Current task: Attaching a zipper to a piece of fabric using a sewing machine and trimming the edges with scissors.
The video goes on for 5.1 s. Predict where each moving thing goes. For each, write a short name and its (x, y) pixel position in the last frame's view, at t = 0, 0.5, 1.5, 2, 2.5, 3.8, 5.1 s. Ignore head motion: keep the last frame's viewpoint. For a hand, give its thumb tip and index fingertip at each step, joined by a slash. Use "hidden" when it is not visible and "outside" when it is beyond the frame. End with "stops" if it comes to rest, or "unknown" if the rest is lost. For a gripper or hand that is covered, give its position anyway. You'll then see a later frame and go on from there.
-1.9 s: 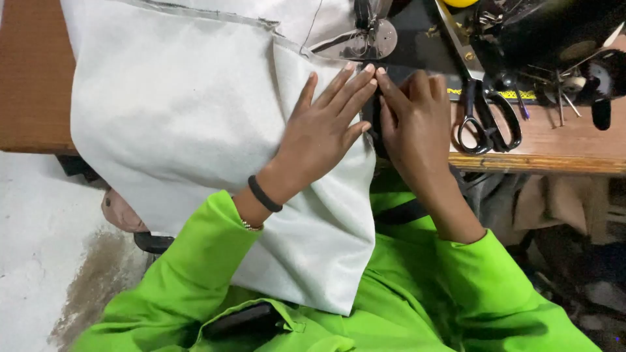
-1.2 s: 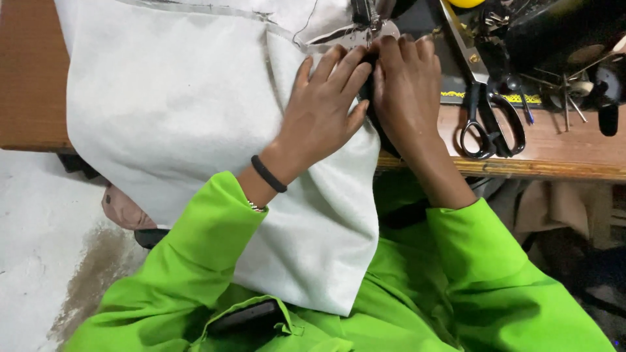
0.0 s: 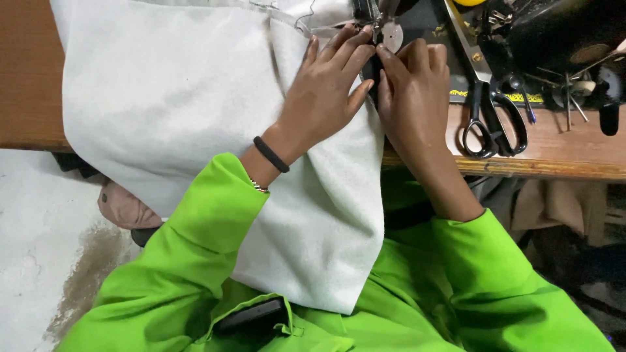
white-lined fabric panel: (205, 127) (207, 127) (208, 118) (210, 119) (210, 118) (214, 107) (208, 102)
black zipper: (375, 86) (382, 105) (404, 130) (400, 134) (404, 131) (409, 71) (377, 94)
left hand: (372, 80)/(375, 46) (369, 74)/(374, 48) (362, 61)/(368, 51) (344, 68)/(360, 64) (345, 66)/(358, 64) (369, 81)/(366, 77) (350, 89)/(376, 61)
right hand: (386, 69)/(380, 47) (366, 109)/(377, 78) (619, 46)/(590, 60) unknown

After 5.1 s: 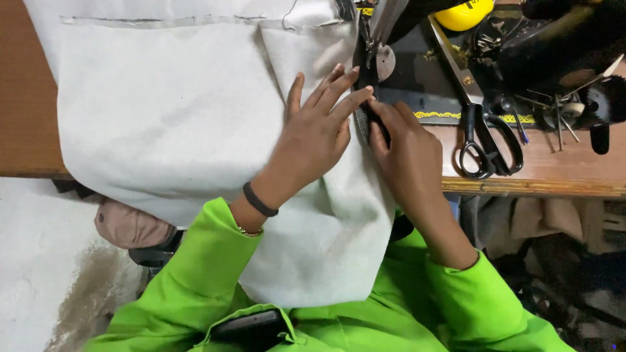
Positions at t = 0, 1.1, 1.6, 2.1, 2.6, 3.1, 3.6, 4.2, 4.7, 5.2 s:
white-lined fabric panel: (205, 135) (204, 123) (208, 120) (220, 135) (198, 153) (203, 135) (205, 130) (207, 140) (199, 144) (194, 143)
black zipper: (374, 122) (376, 91) (376, 88) (383, 115) (396, 134) (405, 149) (403, 142) (386, 127) (375, 145) (376, 145)
left hand: (347, 118)/(371, 91) (343, 88)/(366, 61) (345, 84)/(360, 48) (250, 137)/(224, 94) (360, 144)/(380, 139) (370, 107)/(356, 92) (369, 84)/(357, 68) (360, 84)/(373, 57) (365, 132)/(375, 100) (364, 128)/(376, 99)
right hand: (375, 126)/(373, 101) (372, 95)/(376, 78) (370, 95)/(375, 76) (369, 120)/(369, 83) (382, 136)/(381, 116) (397, 131)/(388, 114) (398, 132)/(387, 115) (386, 140)/(385, 119) (383, 171)/(379, 140) (380, 165)/(379, 132)

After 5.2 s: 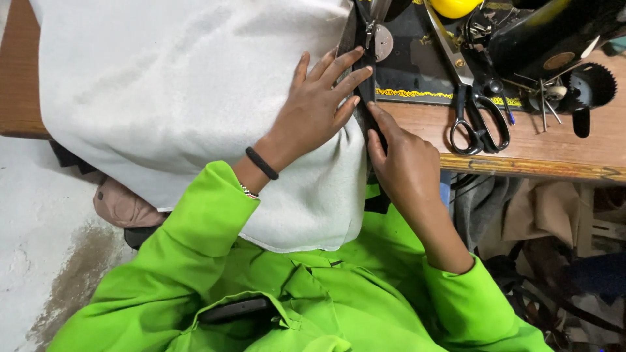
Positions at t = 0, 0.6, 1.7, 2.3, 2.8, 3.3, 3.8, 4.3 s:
white-lined fabric panel: (198, 103) (198, 96) (194, 87) (191, 85) (200, 89) (200, 101) (201, 105) (196, 111)
black zipper: (370, 115) (367, 107) (368, 89) (369, 86) (387, 124) (401, 158) (411, 151) (410, 139)
black-handled scissors: (466, 90) (466, 90) (466, 90) (466, 90) (466, 90) (466, 90) (466, 90) (459, 115)
left hand: (358, 98)/(371, 70) (357, 87)/(371, 58) (354, 65)/(364, 53) (356, 59)/(361, 52) (342, 94)/(358, 89) (354, 190)/(365, 175) (367, 190)/(369, 190) (355, 185)/(358, 187)
right hand: (372, 135)/(373, 104) (371, 127)/(373, 92) (370, 103)/(373, 70) (371, 97)/(373, 66) (382, 153)/(387, 146) (412, 222)/(404, 215) (438, 173)/(437, 165) (460, 146)/(462, 152)

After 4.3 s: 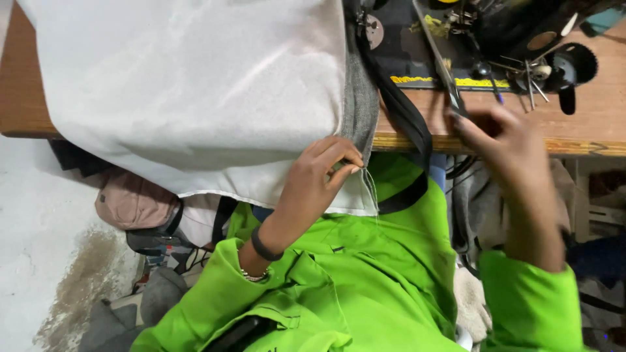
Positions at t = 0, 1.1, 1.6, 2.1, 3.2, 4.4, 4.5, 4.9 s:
white-lined fabric panel: (201, 96) (201, 104) (203, 105) (202, 100) (215, 99) (210, 101) stops
black zipper: (409, 119) (409, 119) (409, 119) (409, 119) (391, 146) (372, 146) (370, 145) (363, 135)
black-handled scissors: (454, 96) (414, 267) (409, 263) (487, 171) (495, 102) stops
left hand: (357, 165)/(360, 166) (356, 165)/(358, 165) (358, 165)/(359, 165) (360, 173)/(366, 167) (376, 183)/(364, 172) (367, 188)/(362, 187) (367, 188)/(358, 186) (360, 186)/(352, 181)
right hand: (456, 125)/(458, 131) (440, 307)/(420, 314) (424, 300)/(415, 308) (480, 215)/(491, 200) (372, 184)/(374, 184) (363, 222)/(365, 208) (360, 222)/(363, 210) (372, 160)/(369, 151)

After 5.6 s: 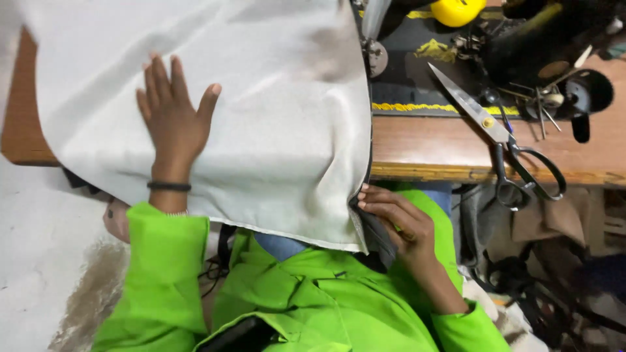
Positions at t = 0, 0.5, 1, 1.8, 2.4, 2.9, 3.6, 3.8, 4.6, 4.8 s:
white-lined fabric panel: (215, 117) (204, 116) (196, 117) (198, 109) (203, 99) stops
black zipper: (368, 186) (362, 166) (359, 149) (360, 140) (365, 139) (368, 138) (368, 131) stops
left hand: (216, 92)/(173, 62) (336, 114)/(345, 101) (363, 128)/(365, 85) (362, 114)/(368, 82) (367, 121)/(368, 91) (368, 120)/(369, 86) (368, 106)/(367, 77) (369, 104)/(367, 75) (369, 100)/(367, 73) (369, 98)/(367, 73)
right hand: (370, 218)/(359, 213) (363, 224)/(351, 214) (363, 216)/(357, 209) (370, 204)/(360, 197) (373, 198)/(368, 191) (377, 184)/(372, 178) (384, 170)/(373, 166) (385, 168)/(374, 162) stops

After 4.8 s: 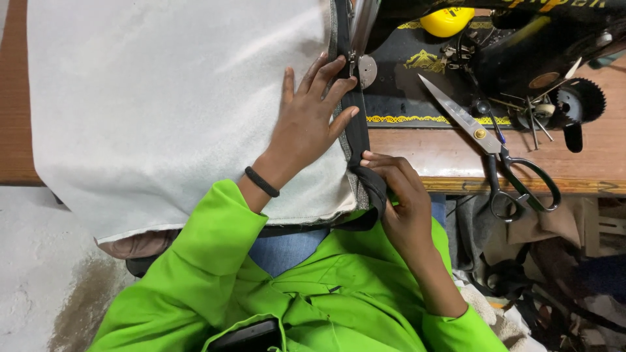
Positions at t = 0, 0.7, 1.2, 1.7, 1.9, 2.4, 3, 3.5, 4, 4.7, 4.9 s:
white-lined fabric panel: (183, 112) (182, 109) (180, 111) (181, 110) (181, 108) (180, 106) (179, 106) (179, 101) (181, 95) stops
black zipper: (358, 142) (358, 136) (358, 133) (357, 128) (358, 128) (358, 122) (356, 117) (356, 112) (354, 102) (357, 119) (362, 119)
left hand: (356, 108)/(354, 82) (355, 108)/(353, 86) (354, 102)/(352, 83) (353, 98)/(349, 81) (353, 98)/(349, 81) (352, 93)/(347, 78) (352, 88)/(347, 72) (350, 81)/(345, 67) (344, 78)/(342, 54) (337, 119)/(359, 99) (334, 112)/(359, 92)
right hand: (375, 177)/(362, 172) (374, 175)/(363, 171) (374, 169)/(364, 164) (373, 164)/(364, 160) (376, 163)/(364, 159) (374, 157)/(363, 153) (373, 152)/(362, 149) (372, 147)/(361, 143) (369, 139)/(360, 135) (352, 143)/(363, 125) (358, 132)/(365, 121)

